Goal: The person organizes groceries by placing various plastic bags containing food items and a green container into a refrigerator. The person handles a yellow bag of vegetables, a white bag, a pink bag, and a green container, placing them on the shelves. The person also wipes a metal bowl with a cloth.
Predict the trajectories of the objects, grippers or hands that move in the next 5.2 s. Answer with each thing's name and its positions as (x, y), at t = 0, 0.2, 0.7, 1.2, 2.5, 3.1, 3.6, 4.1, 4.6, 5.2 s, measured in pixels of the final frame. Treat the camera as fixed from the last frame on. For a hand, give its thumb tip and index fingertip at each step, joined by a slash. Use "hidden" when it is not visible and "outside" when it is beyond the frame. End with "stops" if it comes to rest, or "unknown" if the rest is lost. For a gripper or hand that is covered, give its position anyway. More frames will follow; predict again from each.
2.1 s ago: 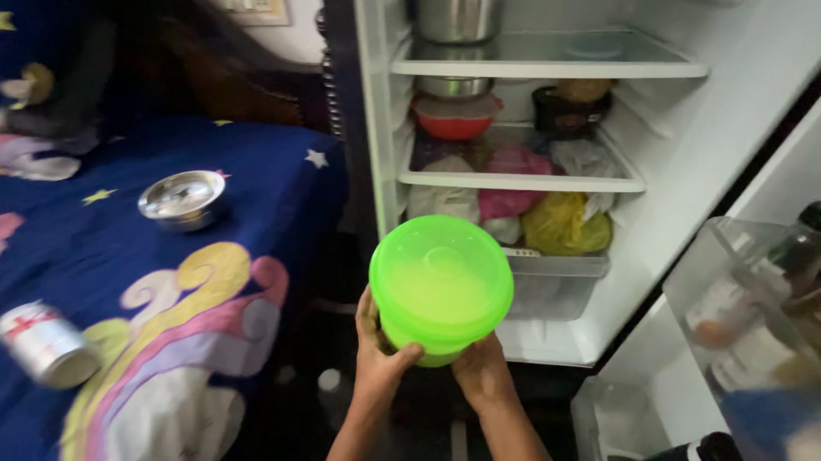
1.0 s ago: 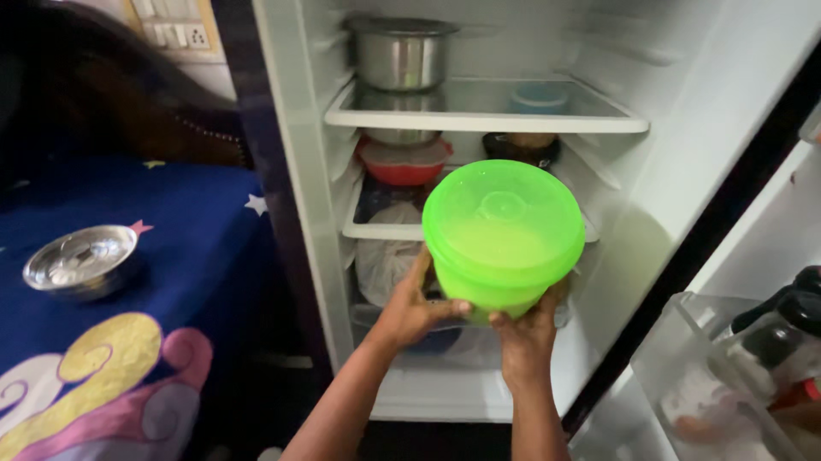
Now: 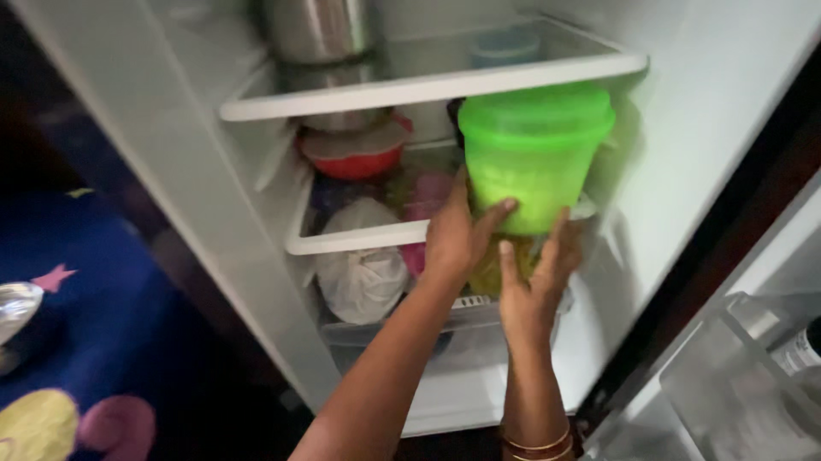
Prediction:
round steel bowl with lid: (15, 320) (15, 320) (15, 320) (15, 320) (15, 320) outside hidden outside outside outside
left hand: (511, 206)/(464, 166) (510, 201)/(469, 163) (501, 203)/(471, 165) (391, 439)/(380, 403) outside outside unknown
right hand: (503, 244)/(568, 211) (495, 245)/(534, 208) (500, 247)/(528, 215) (514, 252)/(544, 222) (44, 371)/(62, 323) outside outside outside outside outside

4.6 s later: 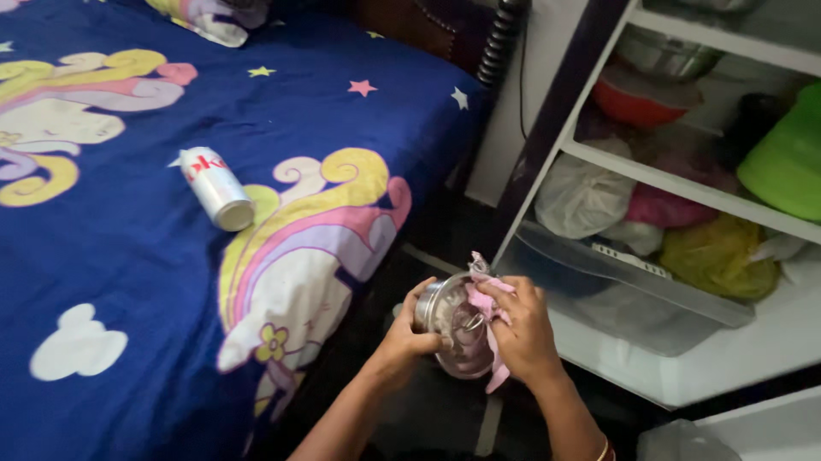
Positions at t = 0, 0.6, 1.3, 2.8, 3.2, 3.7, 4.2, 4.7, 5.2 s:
round steel bowl with lid: (455, 325) (438, 309) (440, 296) (431, 319) (433, 290) (436, 275) (440, 289) (436, 290) (424, 272)
pink cloth: (489, 314) (470, 304) (466, 309) (442, 322) (462, 304) (411, 341) (461, 323) (456, 313) (432, 341)
left hand: (444, 343)/(433, 282) (428, 333)/(413, 270) (422, 323)/(417, 260) (431, 333)/(426, 285) (430, 302)/(406, 262) (391, 276)/(411, 281) (412, 275)/(413, 262) (409, 275)/(411, 262) (383, 268)/(395, 262)
right hand: (497, 318)/(478, 286) (476, 305)/(464, 271) (482, 307)/(466, 269) (446, 315)/(433, 290) (457, 298)/(464, 277) (404, 322)/(405, 297) (465, 298)/(455, 277) (465, 289)/(457, 265) (434, 316)/(427, 289)

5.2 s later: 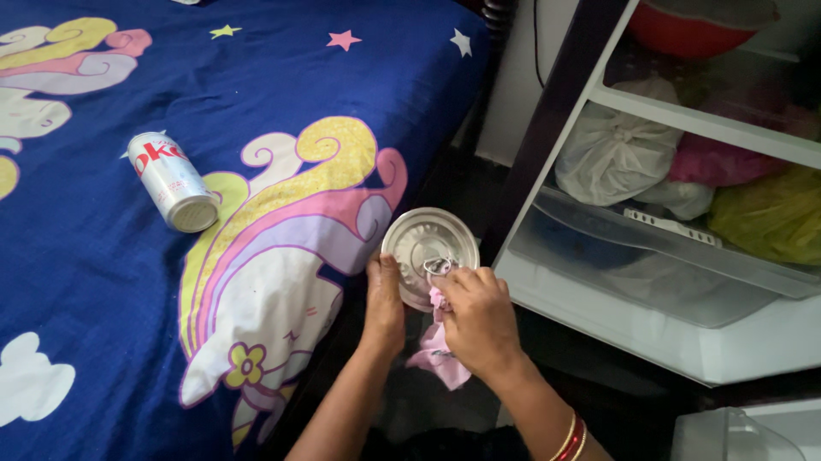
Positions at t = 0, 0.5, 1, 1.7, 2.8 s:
round steel bowl with lid: (430, 257) (426, 256) (427, 258) (444, 306) (430, 267)
pink cloth: (440, 339) (458, 311) (441, 343) (484, 330) (435, 347)
left hand: (382, 255)/(398, 245) (377, 252)/(396, 244) (377, 251)/(406, 243) (424, 264)/(435, 266) (394, 258)/(393, 239)
right hand: (443, 309)/(433, 278) (469, 289)/(450, 262) (450, 319)/(423, 304) (461, 294)/(449, 287) (444, 304)/(452, 304)

